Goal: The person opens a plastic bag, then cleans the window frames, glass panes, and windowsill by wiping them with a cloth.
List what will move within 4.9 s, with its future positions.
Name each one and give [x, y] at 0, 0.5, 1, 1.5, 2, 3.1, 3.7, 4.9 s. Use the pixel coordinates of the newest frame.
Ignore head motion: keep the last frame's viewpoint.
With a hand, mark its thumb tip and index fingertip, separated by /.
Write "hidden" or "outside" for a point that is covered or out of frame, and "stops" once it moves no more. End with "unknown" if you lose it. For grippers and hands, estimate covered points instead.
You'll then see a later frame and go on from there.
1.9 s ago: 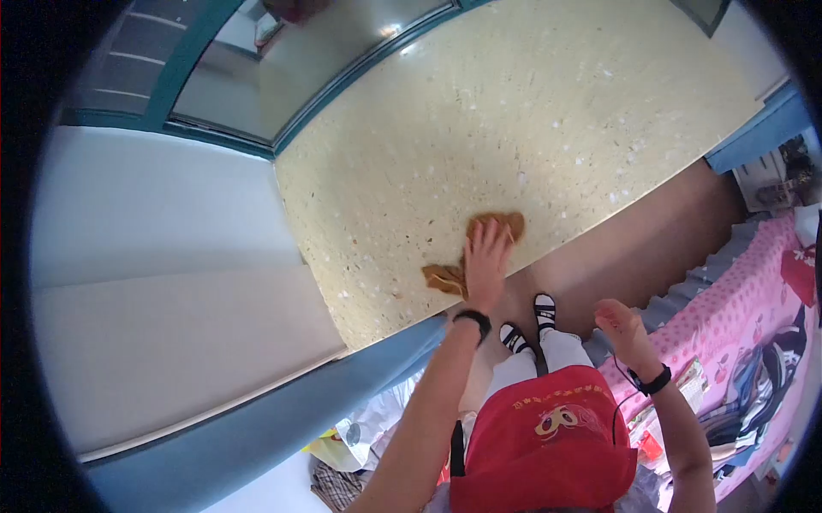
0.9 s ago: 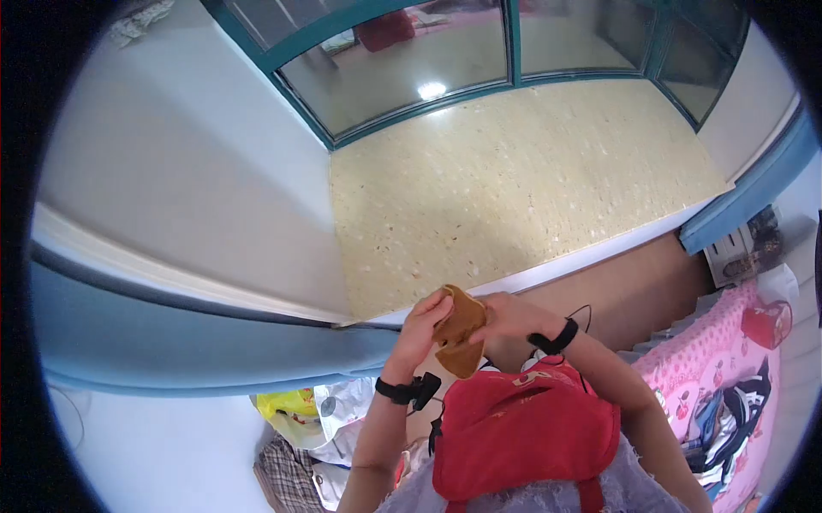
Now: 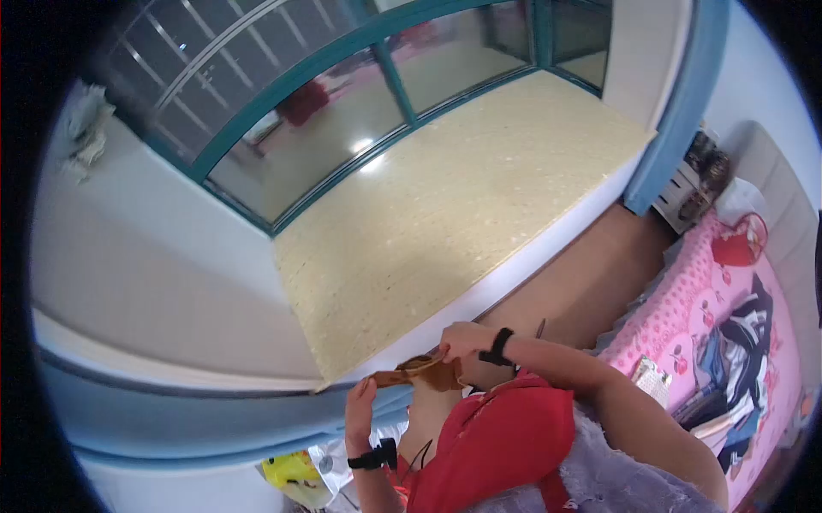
brown cleaning cloth: [425, 372] [436, 347] [502, 283] [587, 213] [607, 139] [657, 127] [650, 133] [637, 125]
left hand: [373, 381]/[379, 378] [361, 358]/[372, 362] [466, 266]/[480, 265] [565, 209]/[566, 204] [590, 132]/[590, 129] [605, 121]/[605, 127] [611, 105]/[610, 110] [528, 149]/[509, 153]
right hand: [439, 367]/[442, 362] [449, 310]/[450, 304] [483, 276]/[481, 267] [581, 229]/[576, 218] [604, 160]/[597, 155] [653, 144]/[654, 139] [639, 146]/[639, 146] [635, 134]/[639, 134]

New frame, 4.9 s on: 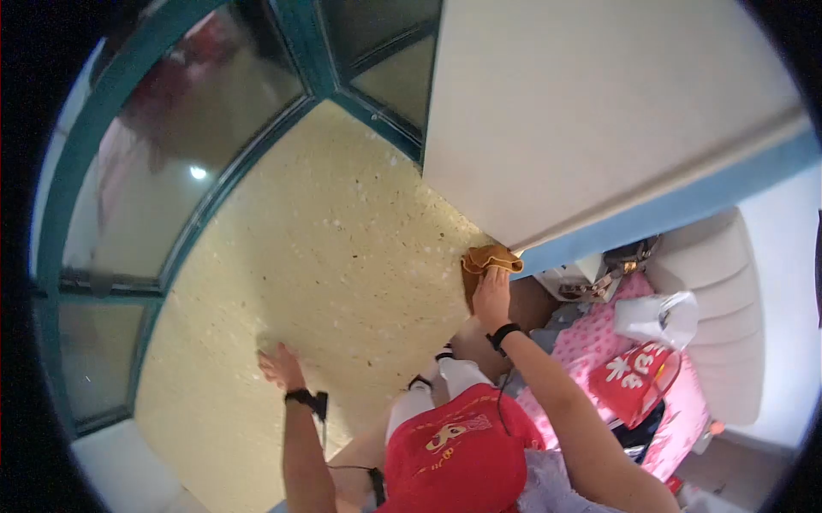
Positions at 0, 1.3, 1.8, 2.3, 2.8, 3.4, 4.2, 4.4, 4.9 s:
brown cleaning cloth: [483, 268] [339, 321] [477, 252] [370, 389] stops
left hand: [280, 342]/[257, 351] [272, 329]/[256, 349] [292, 413]/[279, 417] [373, 414]/[391, 391] [322, 425]/[337, 390] [314, 432]/[335, 414] [295, 478]/[298, 448] [249, 431]/[276, 418] [125, 392]/[127, 388]
right hand: [478, 274]/[489, 268] [326, 342]/[323, 335] [471, 280]/[478, 261] [323, 342]/[338, 341] [194, 317]/[189, 336] [247, 342]/[242, 338] [152, 320]/[146, 312] [163, 357]/[159, 345] [208, 510]/[209, 484]

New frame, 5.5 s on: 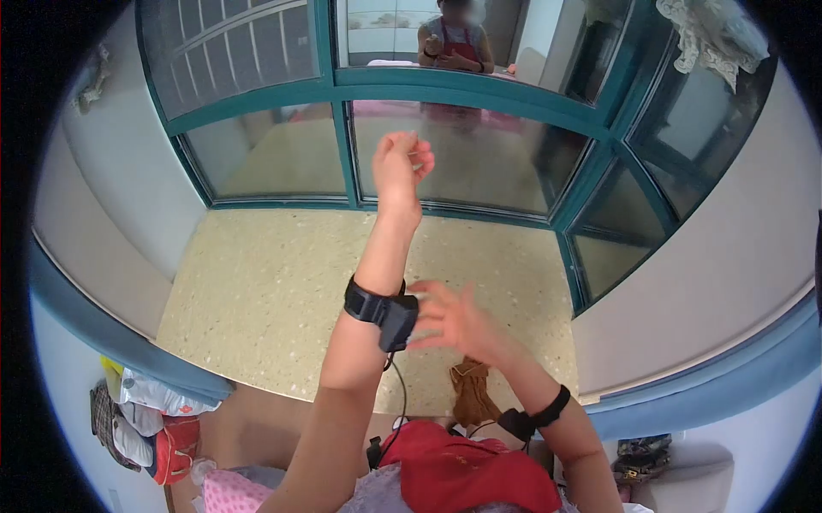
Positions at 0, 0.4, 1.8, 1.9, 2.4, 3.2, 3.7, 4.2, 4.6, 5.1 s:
brown cleaning cloth: [473, 390] [473, 390] [476, 372] [474, 374] [551, 390] [551, 330] [456, 309] [575, 300] [497, 288] [561, 307]
left hand: [423, 138]/[421, 138] [492, 178]/[492, 182] [446, 296]/[444, 295] [404, 315]/[398, 314] [400, 300]/[384, 296] stops
right hand: [425, 300]/[413, 286] [416, 322]/[399, 318] [462, 360]/[466, 345] [465, 377]/[471, 357] [551, 388]/[568, 379] [547, 318]/[565, 311] [447, 304]/[442, 298] [567, 311]/[574, 303] [492, 301]/[494, 292] [562, 306]/[565, 298]

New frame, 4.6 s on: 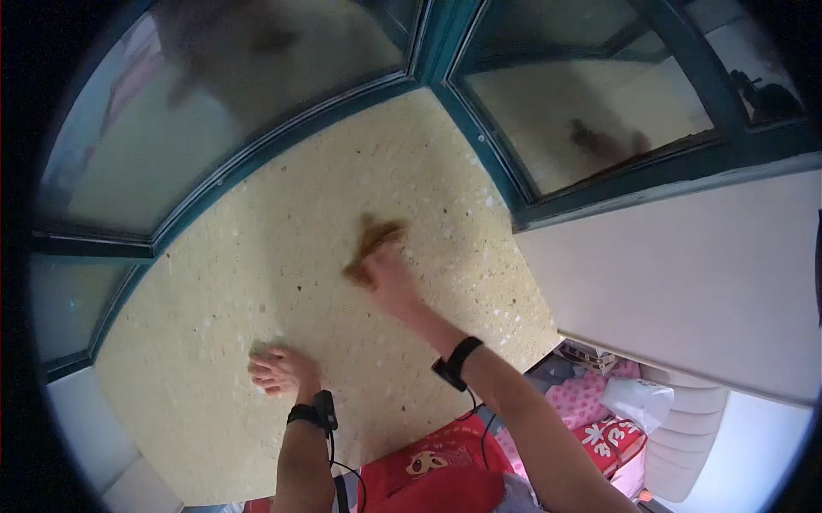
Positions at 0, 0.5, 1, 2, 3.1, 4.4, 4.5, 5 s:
brown cleaning cloth: [375, 249] [494, 258] [496, 267] [484, 238] [439, 353] [427, 112] [418, 106] [233, 213]
left hand: [271, 350]/[251, 357] [270, 350]/[250, 356] [272, 352]/[250, 357] [240, 315]/[231, 336] stops
right hand: [379, 278]/[374, 260] [500, 272]/[500, 255] [490, 286]/[510, 262] [493, 244]/[500, 224] [458, 347]/[445, 329] [408, 112]/[430, 93] [404, 101]/[424, 85] [225, 247]/[215, 240]

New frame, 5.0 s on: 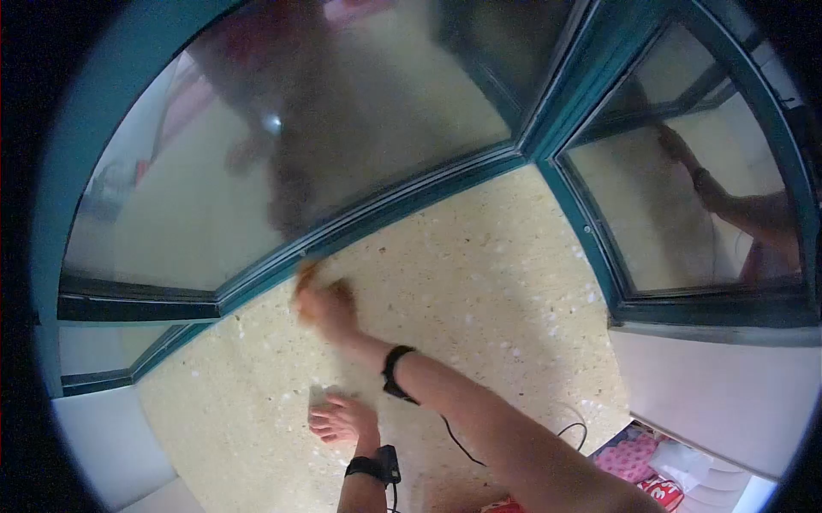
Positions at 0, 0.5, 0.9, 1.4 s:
brown cleaning cloth: [321, 292] [530, 190] [542, 179] [382, 354]
right hand: [312, 328]/[300, 320] [533, 192]/[541, 171] [527, 181]/[535, 165] [382, 346]/[362, 347]

